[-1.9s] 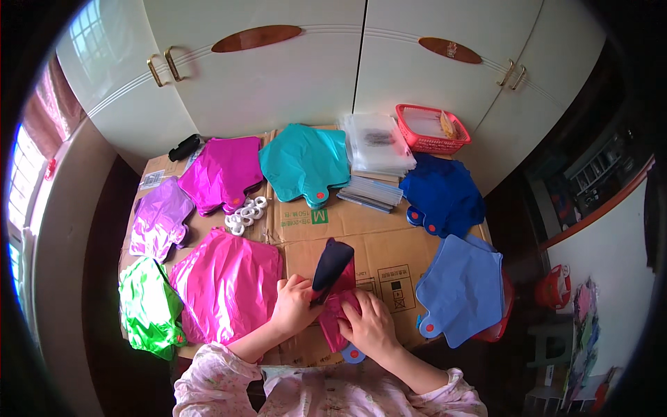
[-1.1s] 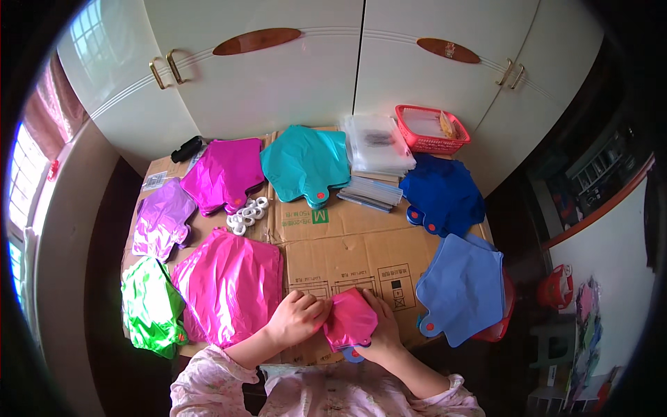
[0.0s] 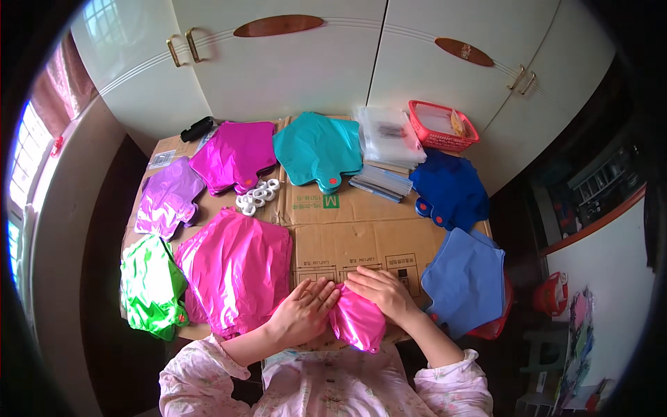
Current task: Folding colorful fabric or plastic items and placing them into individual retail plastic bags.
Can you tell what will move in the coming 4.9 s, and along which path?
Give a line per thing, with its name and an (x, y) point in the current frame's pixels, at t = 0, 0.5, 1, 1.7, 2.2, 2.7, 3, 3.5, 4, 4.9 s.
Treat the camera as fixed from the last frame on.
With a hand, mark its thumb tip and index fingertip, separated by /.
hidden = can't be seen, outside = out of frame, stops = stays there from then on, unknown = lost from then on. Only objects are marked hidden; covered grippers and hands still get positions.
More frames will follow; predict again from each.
folded pink foil balloon bundle: (357, 318) (356, 320) (356, 320) (349, 342) (346, 320) (355, 313) (356, 312) (360, 318) (360, 318) (350, 320)
right hand: (365, 291)/(349, 281) (363, 293)/(349, 286) (369, 300)/(349, 285) (371, 340)/(345, 325) (365, 318)/(371, 317) (368, 300)/(373, 301) (369, 292)/(375, 289) (377, 289)/(373, 290) (370, 298)/(365, 289) (359, 314)/(358, 300)

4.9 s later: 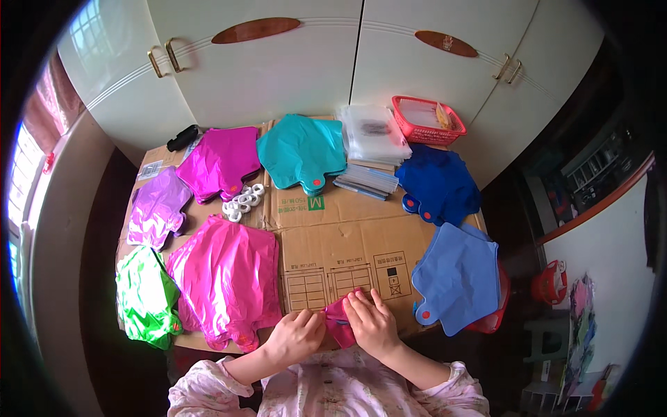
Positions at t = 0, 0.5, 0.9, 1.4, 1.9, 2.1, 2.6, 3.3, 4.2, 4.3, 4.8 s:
folded pink foil balloon bundle: (342, 321) (338, 322) (337, 323) (337, 322) (337, 321) (337, 321) (340, 330) (355, 297) (328, 303) stops
backing card with blue barcode flap: hidden hidden hidden hidden hidden (359, 192) (358, 195) (331, 263) (338, 293) stops
left hand: (314, 333)/(320, 319) (306, 337)/(310, 322) (328, 225)/(338, 205) (337, 216)/(351, 191) (338, 215)/(355, 191) (344, 215)/(353, 196) (357, 214)/(356, 210) (324, 298)/(326, 289) (310, 343)/(307, 323) (310, 342)/(307, 321) (313, 343)/(313, 319)
right hand: (351, 315)/(349, 300) (348, 322)/(346, 300) (340, 329)/(342, 302) (340, 328)/(344, 303) (340, 328)/(343, 302) (340, 329)/(343, 302) (339, 354)/(345, 315) (361, 303)/(359, 301) (325, 300)/(328, 285) (324, 301)/(328, 285) (325, 305)/(338, 286)

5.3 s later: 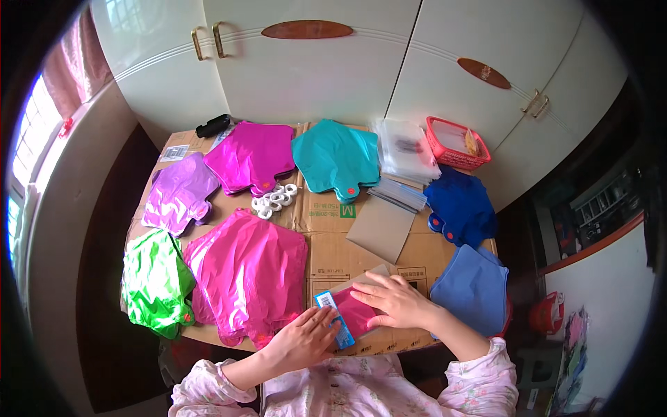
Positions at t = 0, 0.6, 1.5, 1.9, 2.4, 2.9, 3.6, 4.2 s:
folded pink foil balloon bundle: (353, 313) (355, 309) (356, 302) (349, 300) (358, 303) (355, 305) (353, 309) (353, 302)
backing card with blue barcode flap: (360, 303) (361, 303) (357, 291) (346, 288) (359, 292) stops
gray backing card: (380, 228) (380, 228) (389, 197) hidden hidden hidden hidden hidden
small white ribbon roll: hidden hidden hidden (282, 194) (357, 272) (357, 280) hidden hidden
left hand: (331, 355)/(340, 324) (338, 363)/(351, 329) (365, 356)/(365, 321) (364, 360)/(350, 327) (361, 363)/(374, 323) (359, 363)/(373, 325) (357, 361)/(372, 324) (361, 351)/(371, 322)
right hand: (368, 325)/(354, 291) (371, 285)/(369, 262) (350, 214)/(351, 210) (281, 202)/(283, 200) (361, 281)/(365, 274) (354, 287)/(358, 272) (356, 304)/(354, 297) (353, 294)/(362, 295)

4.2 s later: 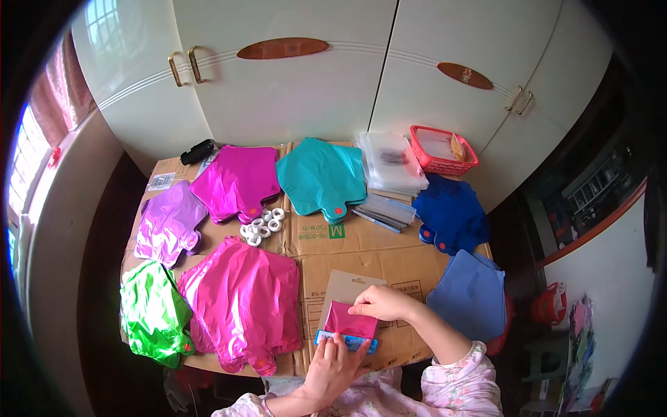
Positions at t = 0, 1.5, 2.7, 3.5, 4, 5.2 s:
folded pink foil balloon bundle: (350, 321) (352, 319) (345, 318) (350, 320) (352, 318) (354, 296)
backing card with blue barcode flap: (351, 311) (352, 310) (346, 308) (349, 311) (352, 310) (356, 285)
clear plastic bag: hidden (390, 160) (401, 259) (385, 270) (369, 276) (359, 269)
left hand: (362, 367)/(370, 339) (356, 351)/(364, 339) (343, 343)/(349, 333) (348, 347)/(355, 338) (347, 346)/(358, 336) (350, 338)/(361, 317)
right hand: (349, 313)/(359, 312) (396, 182)/(393, 174) (396, 282)/(395, 273) (374, 282)/(376, 283) (362, 298)/(363, 299) (372, 325)/(363, 320)

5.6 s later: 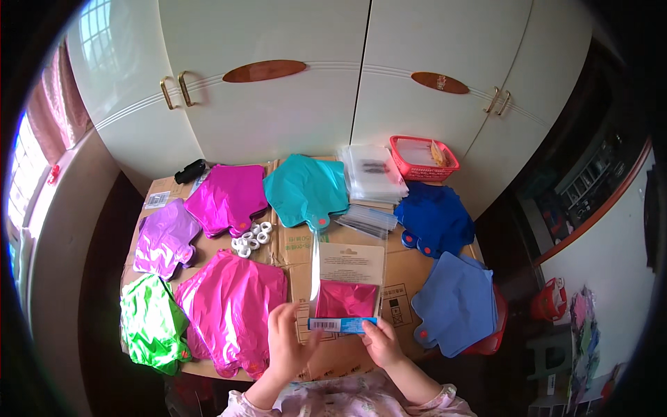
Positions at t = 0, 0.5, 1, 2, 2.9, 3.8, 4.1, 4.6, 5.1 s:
folded pink foil balloon bundle: (347, 299) (334, 303) (330, 304) (334, 311) (329, 301) (335, 296) (334, 298) stops
backing card with blue barcode flap: (347, 288) (334, 289) (331, 292) (335, 298) (329, 290) (335, 284) (334, 286) stops
clear plastic bag: (348, 275) (333, 284) (330, 284) (336, 291) (329, 286) (335, 282) (334, 284) (335, 290) (337, 290)
left hand: (310, 320)/(298, 302) (313, 322)/(315, 321) (314, 325)/(316, 324) (319, 330)/(321, 331) (315, 321)/(319, 322) (305, 317)/(310, 315) (309, 320)/(312, 314) stops
right hand: (365, 323)/(357, 323) (357, 322)/(353, 318) (358, 323)/(351, 322) (365, 311)/(362, 293) (353, 321)/(350, 315) (353, 322)/(357, 317) stops

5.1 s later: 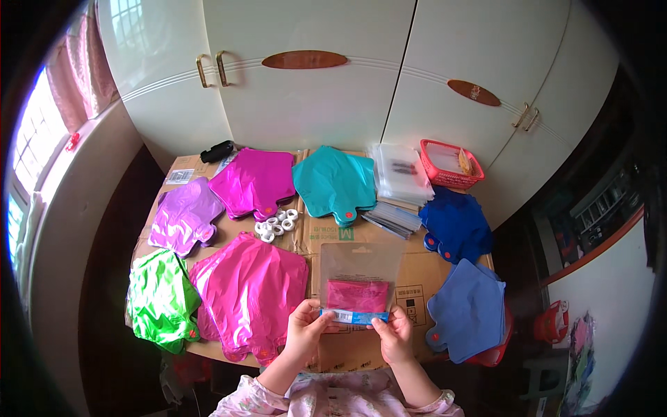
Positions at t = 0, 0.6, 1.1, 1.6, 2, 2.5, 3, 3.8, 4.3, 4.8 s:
folded pink foil balloon bundle: (356, 296) (359, 296) (353, 296) (357, 293) (355, 289) (345, 291) (346, 298) (342, 338) stops
backing card with blue barcode flap: (357, 285) (359, 284) (356, 283) (359, 280) (357, 276) (346, 278) (351, 285) (353, 332) stops
clear plastic bag: (357, 284) (359, 283) (356, 282) (359, 280) (357, 276) (346, 278) (351, 285) (354, 331) stops
left hand: (330, 313)/(326, 305) (335, 311)/(328, 304) (318, 307)/(321, 302) (328, 313)/(330, 308) (328, 313)/(325, 312) (335, 317)/(335, 310) (332, 322)/(331, 316) (315, 348)/(319, 340) stops
right hand: (374, 318)/(377, 309) (373, 318)/(376, 309) (367, 322)/(371, 314) (369, 320)/(373, 311) (369, 318)/(372, 313) (359, 323)/(370, 308) (348, 333)/(363, 329) (397, 318)/(396, 315) (395, 323)/(392, 316) (400, 315)/(387, 308)

